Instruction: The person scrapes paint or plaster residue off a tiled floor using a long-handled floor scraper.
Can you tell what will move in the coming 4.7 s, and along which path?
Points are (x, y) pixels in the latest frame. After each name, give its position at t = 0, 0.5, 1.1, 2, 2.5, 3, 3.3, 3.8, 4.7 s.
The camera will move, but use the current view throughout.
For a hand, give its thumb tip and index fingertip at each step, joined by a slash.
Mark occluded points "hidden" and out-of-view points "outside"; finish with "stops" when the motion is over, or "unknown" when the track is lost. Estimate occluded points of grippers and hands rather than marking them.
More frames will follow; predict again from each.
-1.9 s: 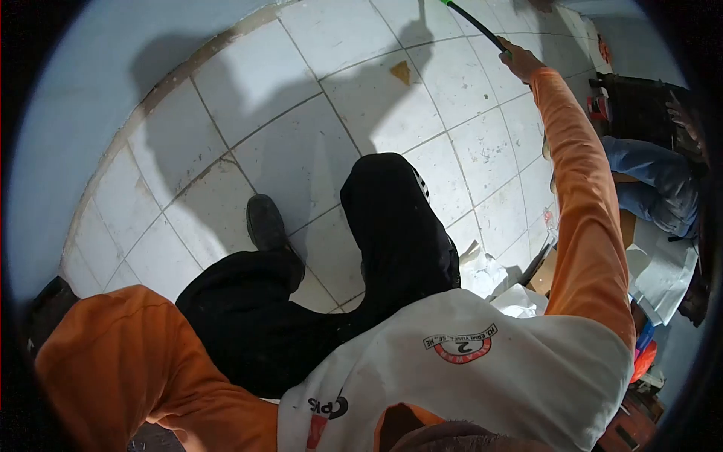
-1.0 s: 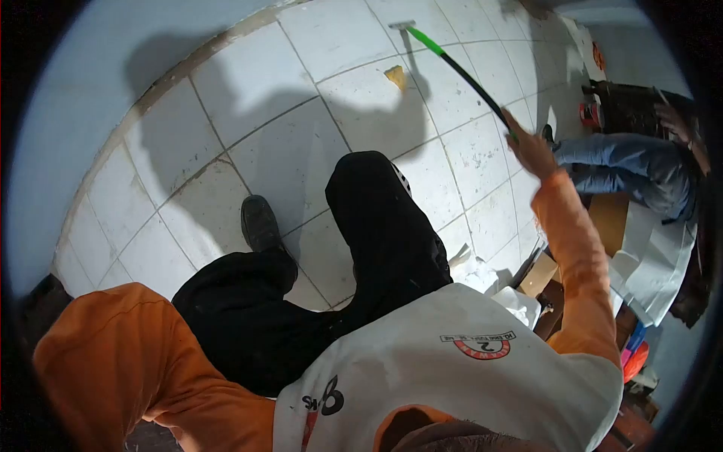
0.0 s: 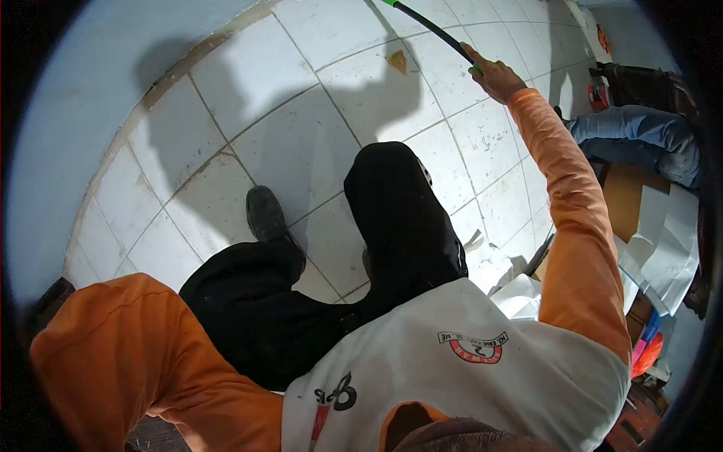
long-handled green and black floor scraper: (427, 23) (424, 72) (425, 94) (361, 59) (334, 18) (341, 47) (340, 46) (369, 96) (451, 121)
right hand: (473, 74)/(466, 48) (472, 149)/(470, 113) (510, 172)/(520, 157) (454, 130)/(424, 143) (381, 44)/(369, 62) (420, 92)/(401, 106) (419, 97)/(406, 107) (474, 214)/(469, 214) (543, 217)/(525, 216)

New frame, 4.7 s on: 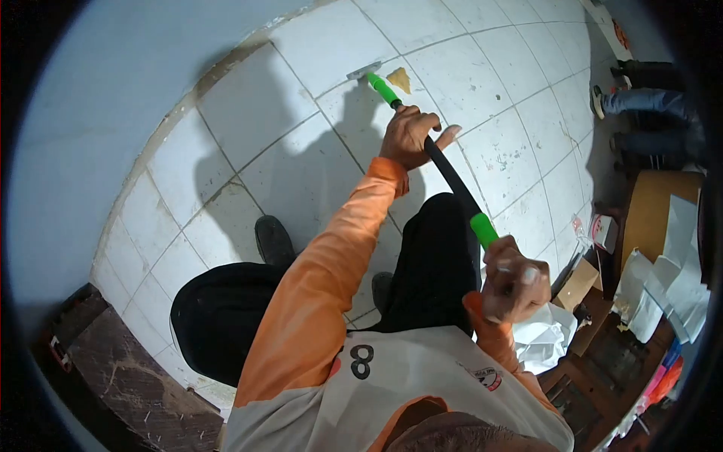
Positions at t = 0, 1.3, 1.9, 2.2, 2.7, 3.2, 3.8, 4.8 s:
long-handled green and black floor scraper: (435, 155) (496, 210) (473, 248) (455, 235) (444, 239) (477, 276) (477, 203) (506, 182)
left hand: (452, 132)/(433, 134) (475, 224)/(472, 201) (462, 246)/(444, 235) (450, 230)/(433, 224) (414, 224)/(427, 222) (456, 269)/(462, 270) (452, 192)/(453, 194) (482, 173)/(483, 170)
right hand: (529, 272)/(509, 269) (579, 313)/(563, 314) (547, 353)/(532, 355) (512, 353)/(506, 350) (512, 355)/(508, 354) (543, 382)/(531, 382) (530, 308)/(534, 309) (588, 269)/(580, 264)

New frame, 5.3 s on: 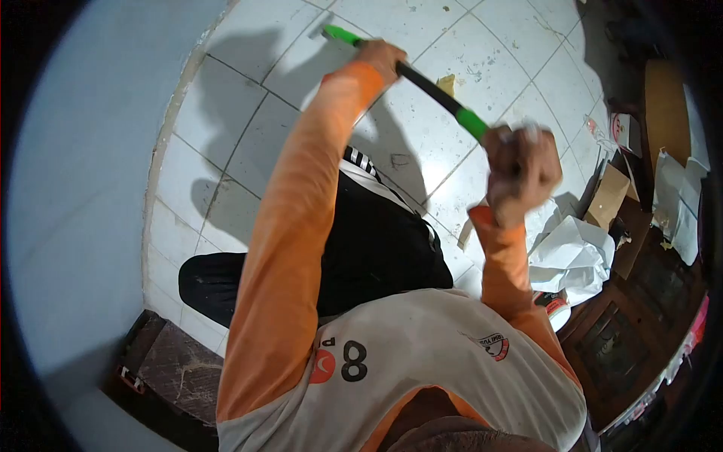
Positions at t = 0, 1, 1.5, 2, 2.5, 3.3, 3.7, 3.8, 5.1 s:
long-handled green and black floor scraper: (407, 71) (478, 155) (462, 189) (368, 147) (337, 182) (370, 251) (371, 236) (373, 234) (320, 264)
left hand: (400, 69)/(406, 67) (468, 148)/(472, 147) (447, 169)/(449, 169) (377, 147)/(372, 144) (353, 181)/(342, 166) (395, 249)/(372, 232) (383, 229)/(364, 219) (379, 226)/(365, 214) (325, 246)/(310, 236)
right hand: (505, 144)/(522, 134) (594, 259)/(576, 268) (574, 287)/(557, 288) (495, 238)/(490, 231) (461, 270)/(442, 273) (474, 385)/(456, 362) (473, 355)/(474, 331) (467, 343)/(472, 327) (369, 366)/(359, 338)

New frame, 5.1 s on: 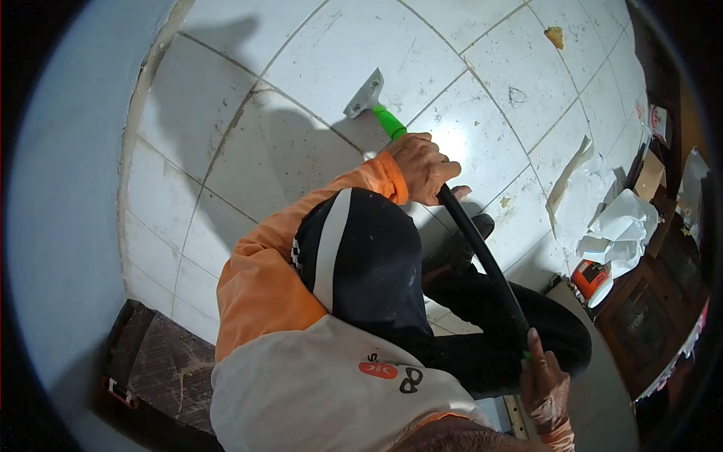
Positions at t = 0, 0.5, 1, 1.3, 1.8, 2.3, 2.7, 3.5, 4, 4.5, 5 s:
long-handled green and black floor scraper: (461, 217) (433, 227) (464, 227) (482, 220) (449, 141) (519, 186) (475, 102) (487, 84) (466, 131) (496, 230) (453, 240)
left hand: (462, 190)/(433, 173) (432, 194)/(405, 180) (464, 205)/(440, 184) (483, 202)/(458, 184) (455, 118)/(428, 106) (517, 164)/(496, 147) (471, 83)/(443, 69) (476, 64)/(443, 50) (465, 106)/(431, 92) (496, 212)/(471, 194) (441, 199)/(415, 185)
right hand: (529, 360)/(537, 325) (501, 369)/(510, 333) (523, 369)/(534, 335) (536, 363)/(548, 329) (528, 313)/(540, 270) (570, 329)/(585, 295) (564, 268)/(575, 224) (580, 240)/(587, 197) (548, 289)/(560, 246) (556, 359)/(566, 327) (512, 357)/(518, 326)

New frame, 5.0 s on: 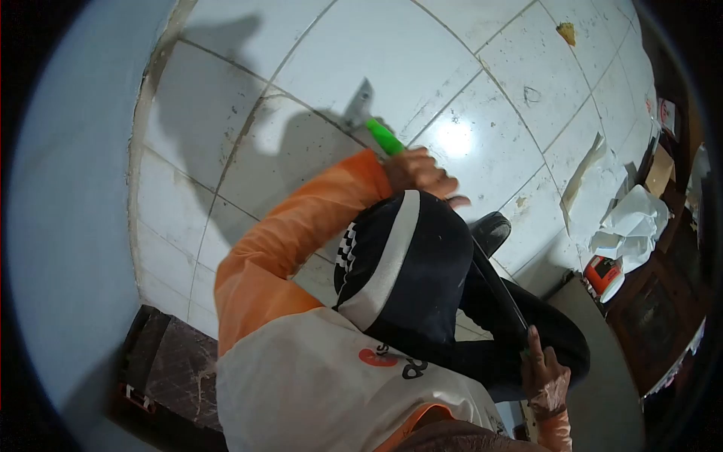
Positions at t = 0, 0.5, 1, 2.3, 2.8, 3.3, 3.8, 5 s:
long-handled green and black floor scraper: (473, 247) (407, 179) (408, 164) (414, 170) (475, 228) (443, 183) (364, 197) (483, 208)
left hand: (462, 207)/(436, 193) (411, 147)/(379, 138) (408, 130)/(381, 124) (407, 126)/(381, 122) (445, 203)/(427, 196) (424, 177)/(402, 164) (349, 179)/(326, 187) (387, 204)/(387, 196)
right hand: (528, 359)/(535, 330) (498, 323)/(506, 287) (492, 306)/(502, 270) (493, 292)/(502, 256) (572, 321)/(567, 293) (588, 256)/(578, 222) (527, 219)/(498, 183) (567, 223)/(538, 198)

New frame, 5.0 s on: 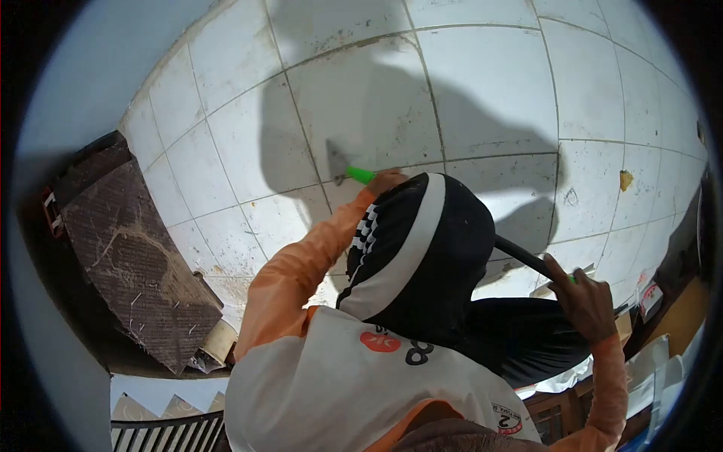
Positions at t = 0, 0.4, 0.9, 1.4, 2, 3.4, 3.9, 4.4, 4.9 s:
long-handled green and black floor scraper: (499, 243) (498, 217) (488, 159) (508, 171) (447, 136) (416, 158) (379, 116) (339, 119) (275, 135)
left hand: (416, 191)/(420, 185) (429, 172)/(415, 160) (469, 147)/(448, 140) (488, 158)/(464, 144) (432, 123)/(401, 116) (401, 141)/(377, 139) (367, 102)/(342, 110) (334, 105)/(315, 115) (279, 116)/(266, 126)
right hand: (558, 292)/(555, 257) (557, 278)/(554, 236) (607, 255)/(602, 213) (609, 276)/(609, 236) (565, 236)/(561, 194) (530, 238)/(519, 203) (548, 182)/(508, 132) (508, 157)/(452, 111) (400, 165)/(344, 131)

